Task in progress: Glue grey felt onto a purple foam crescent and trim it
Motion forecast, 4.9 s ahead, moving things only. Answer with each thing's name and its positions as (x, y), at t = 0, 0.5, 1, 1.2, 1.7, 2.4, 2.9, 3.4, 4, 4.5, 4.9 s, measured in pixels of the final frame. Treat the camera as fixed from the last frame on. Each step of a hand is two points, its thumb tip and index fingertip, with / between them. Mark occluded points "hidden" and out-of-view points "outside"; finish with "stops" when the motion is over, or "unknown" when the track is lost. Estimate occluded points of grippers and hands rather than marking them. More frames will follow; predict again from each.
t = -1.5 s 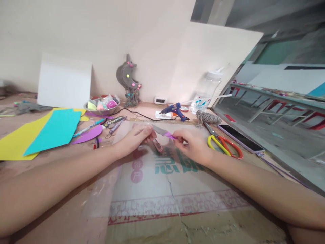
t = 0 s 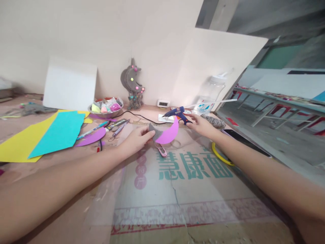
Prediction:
blue hot glue gun: (176, 112) (177, 112) (184, 107) (194, 109) (181, 141) (177, 145) (177, 146) (177, 145) (177, 145) (178, 145) (179, 143)
right hand: (186, 123)/(186, 115) (178, 119)/(180, 117) (181, 116)/(182, 116) (186, 119)/(185, 118) (177, 146)/(178, 149) (174, 149)/(181, 150) (173, 150)/(182, 151) (173, 150)/(183, 152) (173, 150)/(183, 151) (173, 149)/(184, 151) (175, 147)/(175, 145)

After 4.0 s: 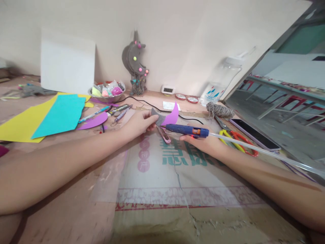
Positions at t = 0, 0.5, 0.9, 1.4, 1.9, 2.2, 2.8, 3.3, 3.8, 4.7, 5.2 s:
blue hot glue gun: (186, 130) (186, 130) (188, 128) (189, 126) (191, 124) (192, 123) (192, 122) (192, 123) (192, 123) (212, 102) (196, 116)
right hand: (179, 136)/(189, 138) (179, 136)/(189, 138) (180, 134)/(181, 132) (181, 132)/(181, 130) (183, 128)/(185, 128) (183, 127)/(184, 126) (184, 127)/(184, 126) (184, 127)/(189, 130) (184, 127)/(186, 128) (203, 110)/(197, 119) (190, 122)/(188, 131)

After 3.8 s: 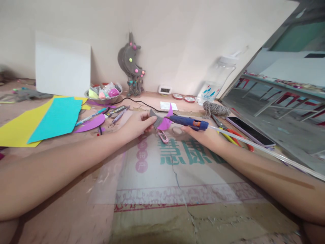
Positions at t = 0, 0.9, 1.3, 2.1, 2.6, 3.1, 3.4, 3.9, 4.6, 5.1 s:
purple crescent partly covered in grey: (165, 123) (169, 117) (168, 117) (168, 117) (169, 115) (170, 119) (168, 115) (170, 115) (168, 126) (168, 128)
blue hot glue gun: (187, 122) (205, 103) (191, 116) (206, 94) (182, 97) stops
pink thread snips: (163, 136) (163, 136) (163, 136) (163, 136) (163, 136) (163, 136) (163, 136) (159, 134) (176, 147) (176, 147)
left hand: (158, 118)/(151, 125) (157, 117)/(153, 125) (156, 116)/(153, 124) (156, 115)/(151, 123) (158, 116)/(153, 124) (159, 116)/(152, 125) (158, 115)/(152, 123) (157, 117)/(152, 123) (164, 132)/(164, 123) (164, 132)/(163, 127)
right hand: (181, 126)/(183, 127) (199, 109)/(194, 118) (186, 121)/(185, 130) (200, 98)/(196, 103) (178, 100)/(180, 103) (179, 106)/(184, 105) (185, 109)/(183, 110) (163, 136)/(161, 139) (169, 127)/(168, 128) (169, 124)/(169, 126)

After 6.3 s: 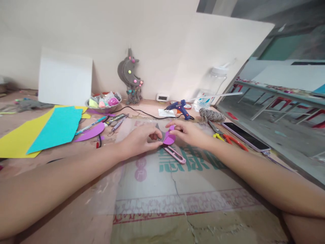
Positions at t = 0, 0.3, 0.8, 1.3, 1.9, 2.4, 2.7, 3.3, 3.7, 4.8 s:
purple crescent partly covered in grey: (169, 138) (167, 139) (163, 140) (164, 142) (166, 143) (170, 144) (171, 143) (170, 144) (171, 140) (159, 143)
left hand: (161, 142)/(162, 140) (159, 142)/(163, 139) (159, 130)/(154, 137) (160, 130)/(153, 138) (161, 131)/(152, 138) (162, 130)/(152, 138) (161, 130)/(152, 138) (160, 129)/(151, 138) (158, 129)/(157, 136) (158, 126)/(152, 134)
right hand: (170, 131)/(166, 129) (169, 133)/(166, 134) (167, 134)/(166, 139) (168, 132)/(168, 136) (172, 126)/(172, 129) (176, 122)/(177, 125) (174, 122)/(170, 123) (166, 135)/(163, 134) (173, 123)/(163, 130) (164, 135)/(165, 140)

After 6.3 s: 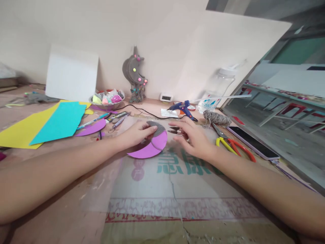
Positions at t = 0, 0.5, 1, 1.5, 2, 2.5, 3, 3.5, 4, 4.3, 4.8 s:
purple crescent partly covered in grey: (156, 145) (156, 148) (155, 149) (155, 150) (155, 149) (155, 150) (155, 150) (155, 149) (155, 151) stops
pink thread snips: (178, 131) (174, 134) (172, 134) (171, 135) (171, 135) (171, 136) (171, 136) (172, 133) (178, 137) (177, 139) (181, 128)
left hand: (159, 127)/(151, 136) (159, 130)/(152, 138) (160, 131)/(153, 139) (160, 131)/(153, 139) (160, 132)/(153, 139) (161, 132)/(153, 139) (161, 132)/(153, 140) (161, 131)/(153, 139) (161, 134)/(153, 142) stops
right hand: (175, 135)/(169, 125) (172, 137)/(169, 130) (170, 137)/(166, 131) (171, 138)/(167, 133) (171, 137)/(167, 134) (170, 138)/(166, 134) (171, 138)/(166, 134) (172, 136)/(167, 131) (170, 138)/(164, 134) (174, 140)/(165, 137) (174, 128)/(178, 130)

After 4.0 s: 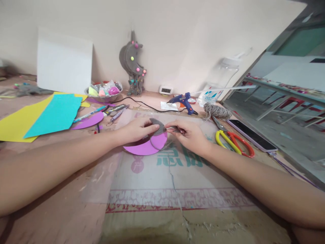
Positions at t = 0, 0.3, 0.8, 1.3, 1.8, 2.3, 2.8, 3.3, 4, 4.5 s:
pink thread snips: (179, 129) (177, 131) (182, 121) (172, 120) (172, 125) stops
right hand: (171, 131)/(164, 127) (174, 133)/(165, 129) (174, 120)/(178, 123) (173, 125)/(165, 115) (174, 127)/(168, 123) (174, 127)/(168, 123) (174, 127)/(167, 124) (173, 127)/(167, 124) (175, 127)/(169, 123) (173, 128)/(167, 124)

